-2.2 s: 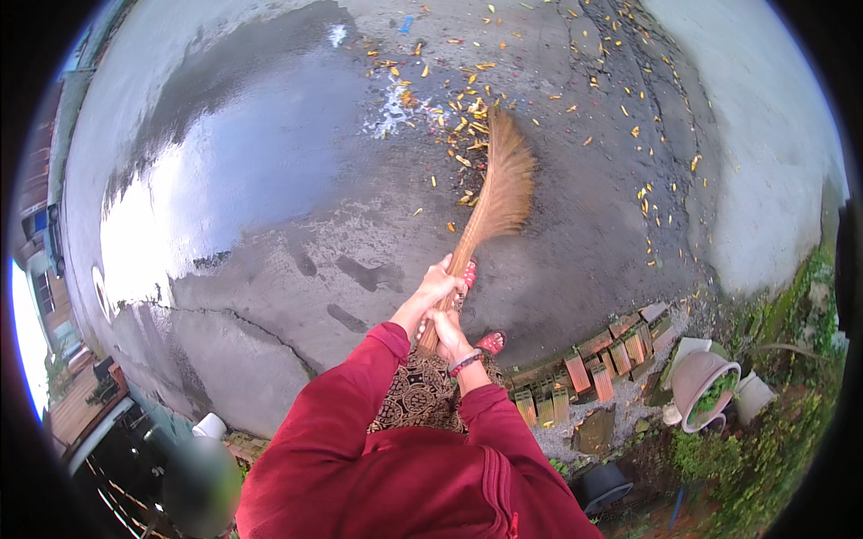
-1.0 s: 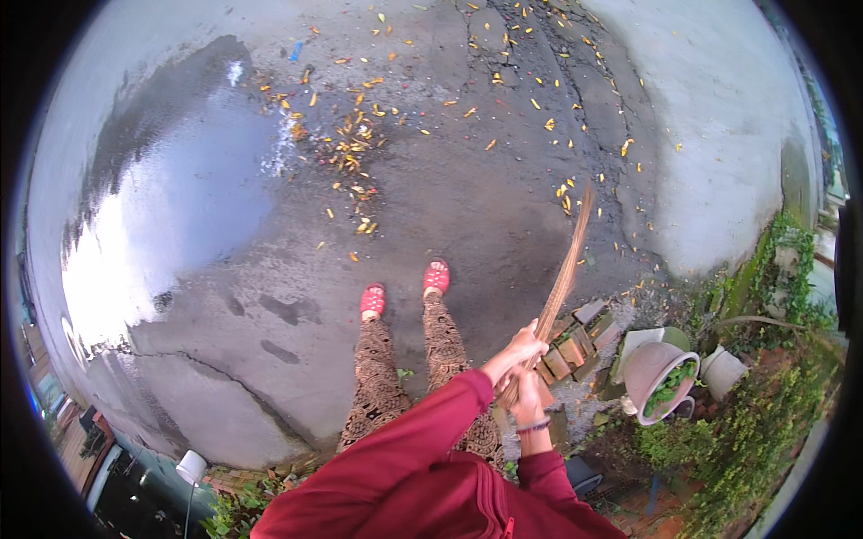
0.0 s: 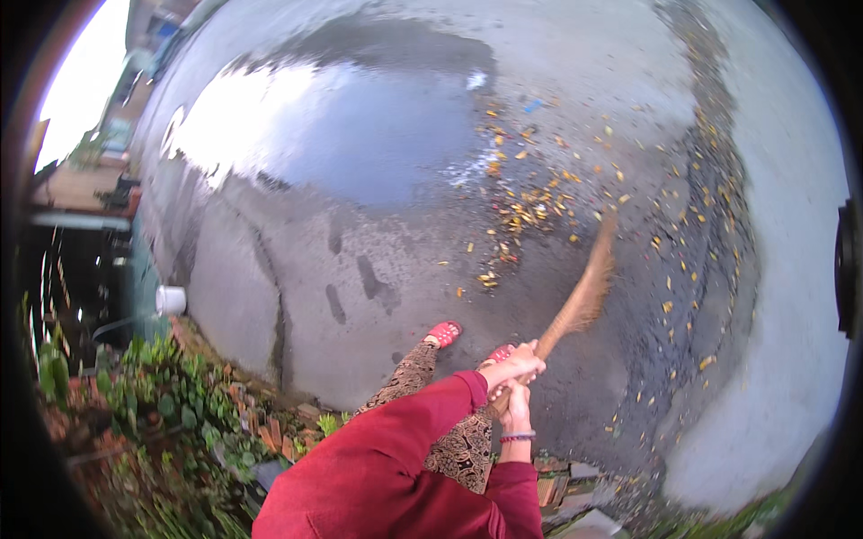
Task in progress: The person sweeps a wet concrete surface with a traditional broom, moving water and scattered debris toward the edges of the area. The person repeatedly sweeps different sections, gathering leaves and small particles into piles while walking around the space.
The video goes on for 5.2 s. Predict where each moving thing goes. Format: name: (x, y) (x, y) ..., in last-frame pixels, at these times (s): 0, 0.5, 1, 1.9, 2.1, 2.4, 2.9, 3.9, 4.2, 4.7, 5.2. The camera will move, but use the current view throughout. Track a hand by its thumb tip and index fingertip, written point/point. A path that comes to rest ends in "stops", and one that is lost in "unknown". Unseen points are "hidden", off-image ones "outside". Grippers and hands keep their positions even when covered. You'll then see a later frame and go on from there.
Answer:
straw broom: (573, 310) (381, 330) (468, 316) (309, 299) (266, 319) (321, 274) (279, 286) (283, 192) (238, 261) (294, 182) (235, 189)
left hand: (541, 369)/(539, 340) (426, 398)/(415, 384) (520, 369)/(507, 362) (339, 351)/(337, 341) (297, 338)/(297, 339) (349, 316)/(347, 311) (303, 328)/(303, 321) (292, 234)/(294, 229) (254, 261)/(255, 262) (294, 213)/(295, 206) (237, 214)/(238, 212)
right hand: (506, 380)/(505, 384) (410, 440)/(412, 434) (502, 403)/(506, 404) (320, 387)/(323, 388) (281, 357)/(284, 358) (319, 332)/(322, 336) (284, 351)/(284, 355) (270, 260)/(278, 265) (319, 204)/(324, 205) (305, 232)/(310, 230) (354, 236)/(358, 233)

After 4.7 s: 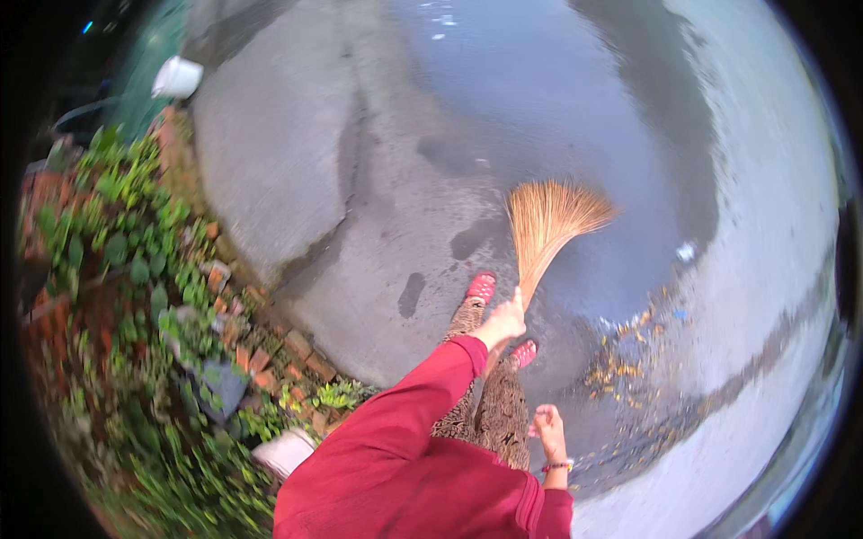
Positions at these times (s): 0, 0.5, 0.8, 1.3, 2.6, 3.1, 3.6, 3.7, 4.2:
straw broom: (537, 256) (452, 168) (554, 182) (636, 347) (628, 404) (618, 398) (510, 297) (522, 317) (578, 456)
left hand: (517, 323)/(512, 287) (435, 234)/(432, 221) (545, 224)/(543, 225) (591, 388)/(607, 358) (590, 438)/(595, 418) (571, 421)/(582, 399) (488, 327)/(483, 326) (499, 353)/(497, 355) (549, 466)/(541, 469)
right hand: (538, 416)/(539, 411) (556, 428)/(558, 422) (538, 464)/(540, 461) (532, 477)/(533, 474) (526, 478)/(528, 476) (493, 473)/(495, 471) (469, 477)/(471, 474) (467, 488)/(469, 487) (462, 487)/(462, 487)

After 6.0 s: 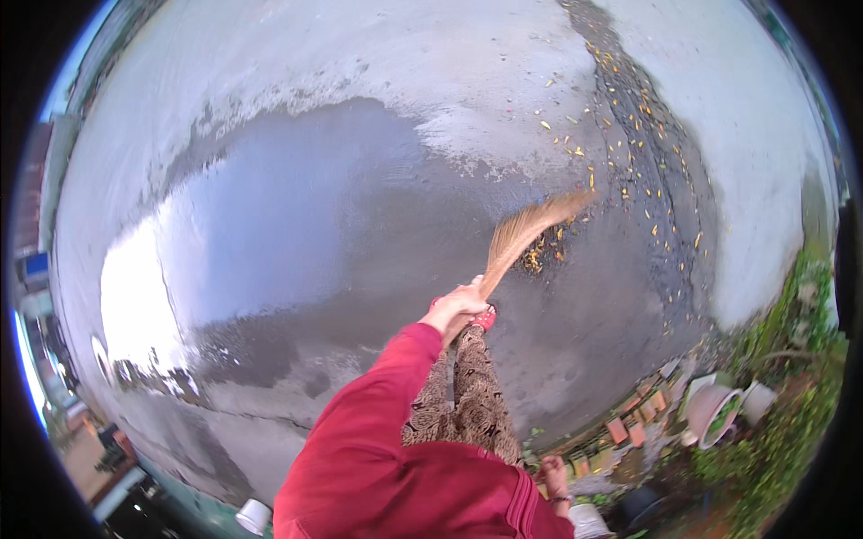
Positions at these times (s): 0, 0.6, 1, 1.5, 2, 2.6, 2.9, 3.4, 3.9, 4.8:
straw broom: (508, 252) (507, 265) (444, 235) (419, 205) (303, 114) (492, 132) (505, 145) (345, 42) (502, 42) outside
left hand: (476, 305)/(473, 267) (501, 331)/(485, 299) (439, 323)/(426, 282) (432, 273)/(409, 247) (310, 152)/(303, 144) (480, 194)/(473, 164) (457, 192)/(469, 172) (343, 78)/(339, 74) (501, 83)/(488, 62) outside
right hand: (545, 458)/(546, 456) (551, 453)/(551, 450) (588, 387)/(588, 382) (562, 370)/(562, 367) (565, 282)/(565, 276) (535, 375)/(535, 372) (529, 349)/(530, 346) (527, 282)/(527, 281) (557, 266)/(557, 264) (536, 232)/(536, 231)

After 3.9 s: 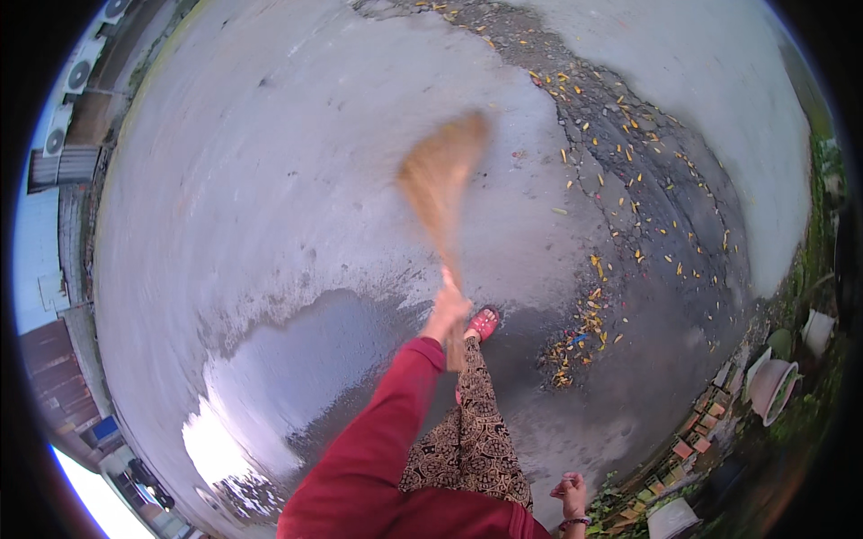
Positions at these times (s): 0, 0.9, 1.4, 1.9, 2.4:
straw broom: (441, 222) (397, 132) (553, 177) (623, 154) (605, 276)
left hand: (464, 300)/(438, 268) (397, 202)/(392, 189) (530, 262)/(522, 215) (582, 170)/(588, 145) (544, 295)/(572, 267)
right hand: (564, 481)/(566, 476) (544, 458)/(543, 458) (551, 444)/(549, 444) (569, 432)/(571, 426) (372, 437)/(377, 435)

